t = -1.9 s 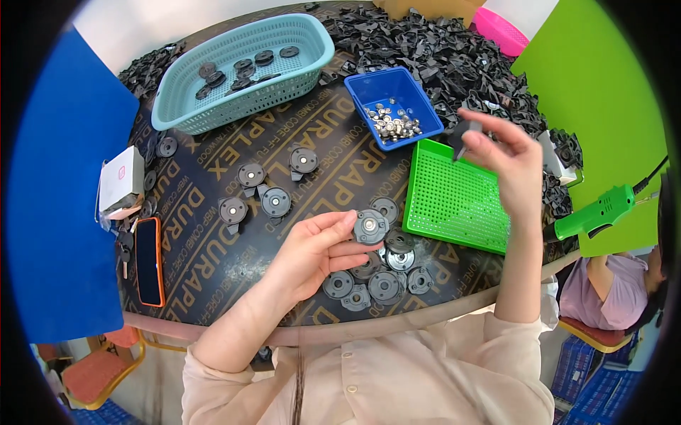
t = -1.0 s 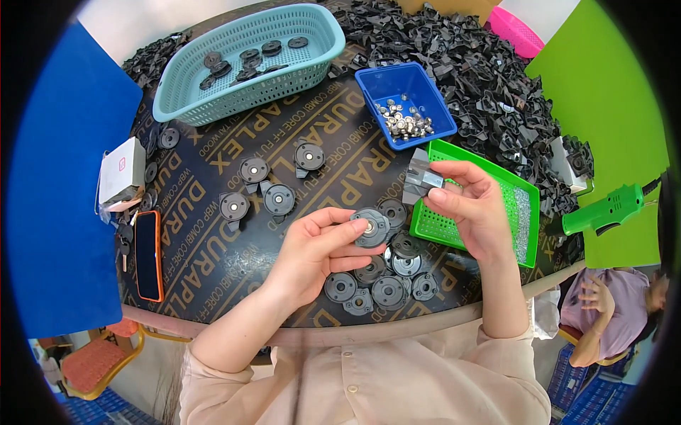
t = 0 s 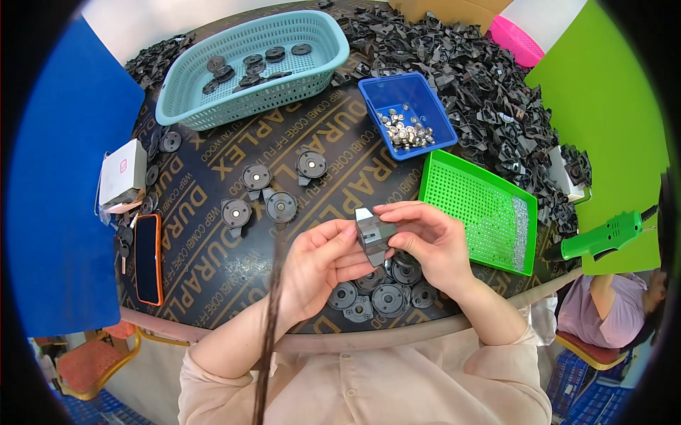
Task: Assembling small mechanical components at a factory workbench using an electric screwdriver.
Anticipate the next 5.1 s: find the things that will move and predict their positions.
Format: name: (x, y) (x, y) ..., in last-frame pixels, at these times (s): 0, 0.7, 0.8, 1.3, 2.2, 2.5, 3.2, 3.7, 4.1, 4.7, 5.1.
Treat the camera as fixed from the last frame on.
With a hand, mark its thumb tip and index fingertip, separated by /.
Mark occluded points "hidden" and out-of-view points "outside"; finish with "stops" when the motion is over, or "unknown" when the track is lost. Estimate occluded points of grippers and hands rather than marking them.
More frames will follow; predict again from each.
round black plastic disc: (366, 236) (293, 257) (265, 255) (249, 244) stops
black winged plastic bracket: (373, 235) (296, 266) (269, 271) (251, 261) stops
round black plastic disc: (342, 295) (342, 295) (342, 295) (342, 295) (373, 224) (377, 232) (361, 229) (366, 231) (371, 232) (373, 243) (374, 244)
black winged plastic bracket: hidden hidden hidden hidden hidden hidden (495, 146) (499, 161) (474, 184) (379, 240) (381, 242)
small silver metal insert: hidden hidden hidden (400, 128) (409, 147) (381, 238) (363, 230) (366, 231) (371, 233) hidden hidden
left hand: (347, 221)/(368, 224) (279, 276)/(287, 258) (258, 277)/(268, 259) (327, 304)/(322, 268) (367, 230)/(362, 205) (353, 225)/(364, 214) (341, 221)/(351, 218) (337, 219)/(354, 222) (346, 224)/(360, 223) (354, 235)/(372, 233) (357, 236)/(372, 236)
right hand: (392, 238)/(385, 216) (423, 168)/(422, 144) (418, 140)/(418, 120) (404, 131)/(409, 125) (414, 151)/(417, 146) (392, 240)/(394, 234) (499, 160)/(492, 140) (505, 168)/(505, 138) (479, 194)/(481, 175) (392, 248)/(394, 230) (396, 247)/(398, 230)

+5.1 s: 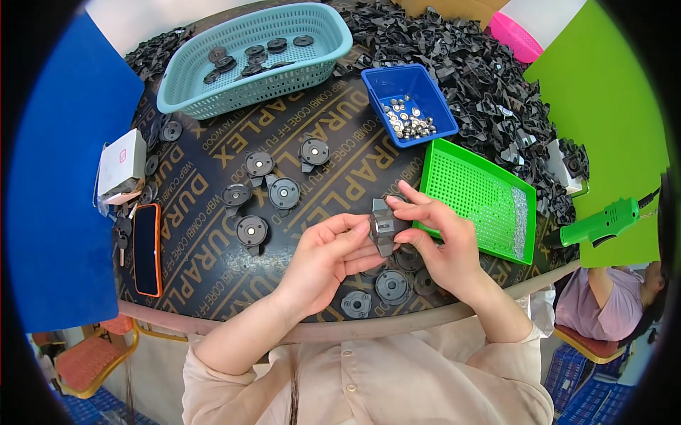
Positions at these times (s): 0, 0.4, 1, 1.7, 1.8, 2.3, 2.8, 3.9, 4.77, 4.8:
round black plastic disc: (379, 227) (362, 236) (289, 239) stops
black winged plastic bracket: (385, 226) (359, 243) (278, 225) stops
round black plastic disc: (373, 262) (373, 262) (373, 262) (378, 208) (379, 198) (384, 233) (383, 234) (380, 235) (322, 189) (323, 188)
black winged plastic bracket: hidden hidden hidden hidden hidden hidden (462, 118) (387, 233) hidden hidden
small silver metal insert: hidden hidden hidden (417, 109) (415, 124) (384, 230) (382, 234) hidden hidden hidden
left hand: (362, 221)/(376, 222) (355, 251)/(354, 231) (314, 275)/(326, 247) (366, 206)/(372, 196) (371, 206)/(371, 188) (363, 207)/(381, 223) (369, 221)/(378, 226) (364, 219)/(381, 223) (316, 215)/(324, 206) (316, 214)/(324, 204)
right hand: (399, 233)/(401, 215) (416, 197)/(416, 180) (400, 125)/(399, 119) (418, 111)/(420, 108) (416, 126)/(416, 122) (388, 229)/(387, 221) (461, 128)/(455, 110) (396, 251)/(405, 222) (483, 133)/(484, 118) (476, 133)/(476, 117)

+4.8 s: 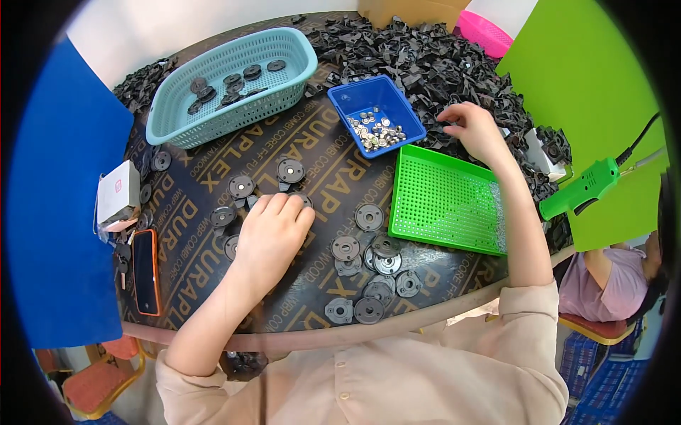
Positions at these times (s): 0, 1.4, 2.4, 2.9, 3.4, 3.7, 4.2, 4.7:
round black plastic disc: (369, 218) (369, 218) (358, 219) (335, 210) (334, 217) (340, 222) (362, 245) (366, 249)
black winged plastic bracket: (451, 123) (366, 258) (355, 277) (357, 276) (412, 257) (433, 261) (428, 267) (430, 269)
small silver metal insert: hidden hidden (360, 221) (335, 209) (334, 216) (340, 221) (362, 245) (367, 249)
left hand: (294, 229)/(301, 219) (361, 263)/(358, 244) (338, 212)/(353, 212) (309, 204)/(330, 205) (309, 208)/(331, 211) (315, 213)/(337, 218) (337, 235)/(358, 238) (343, 240)/(360, 241)
right hand: (444, 134)/(442, 119) (371, 143)/(367, 138) (371, 215)/(374, 211) (370, 261)/(373, 241) (417, 284)/(417, 274) (437, 290)/(436, 270) (454, 275)/(459, 261) (444, 277)/(447, 261)

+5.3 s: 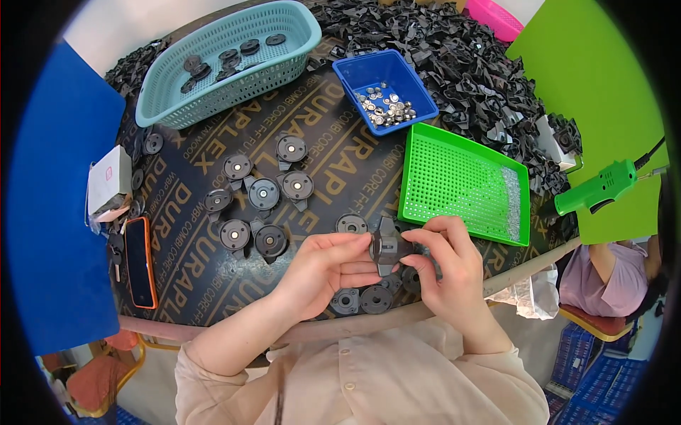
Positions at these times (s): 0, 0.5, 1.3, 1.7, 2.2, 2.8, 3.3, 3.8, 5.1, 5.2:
round black plastic disc: (381, 246) (381, 249) (366, 265) (238, 272) stops
black winged plastic bracket: (388, 246) (389, 249) (370, 269) (238, 285) (246, 291) stops
round black plastic disc: (345, 301) (345, 301) (345, 301) (345, 301) (347, 301) (354, 221) (365, 205) stops
small silver metal insert: hidden hidden hidden hidden hidden hidden (381, 97) (394, 92) (368, 199) (370, 200)
left hand: (365, 237)/(382, 240) (363, 232)/(381, 241) (358, 281)/(363, 256) (234, 298)/(242, 278) (341, 313)/(341, 282) (364, 227)/(357, 193) (349, 195)/(359, 185) (353, 199)/(359, 185) (345, 197)/(357, 197) (346, 198)/(358, 197)
right hand: (411, 258)/(415, 237) (411, 260)/(414, 240) (396, 267)/(389, 233) (382, 117)/(368, 94) (373, 114)/(371, 111) (388, 98)/(375, 94) (386, 100)/(386, 97) (396, 99)/(400, 97) (386, 206)/(380, 196) (388, 204)/(382, 195)

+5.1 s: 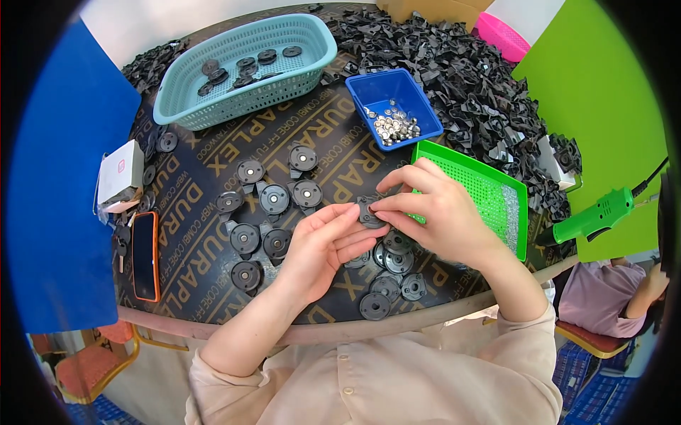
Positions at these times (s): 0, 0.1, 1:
right hand: (389, 217)/(383, 207) (390, 215)/(386, 206) (488, 134)/(478, 115)

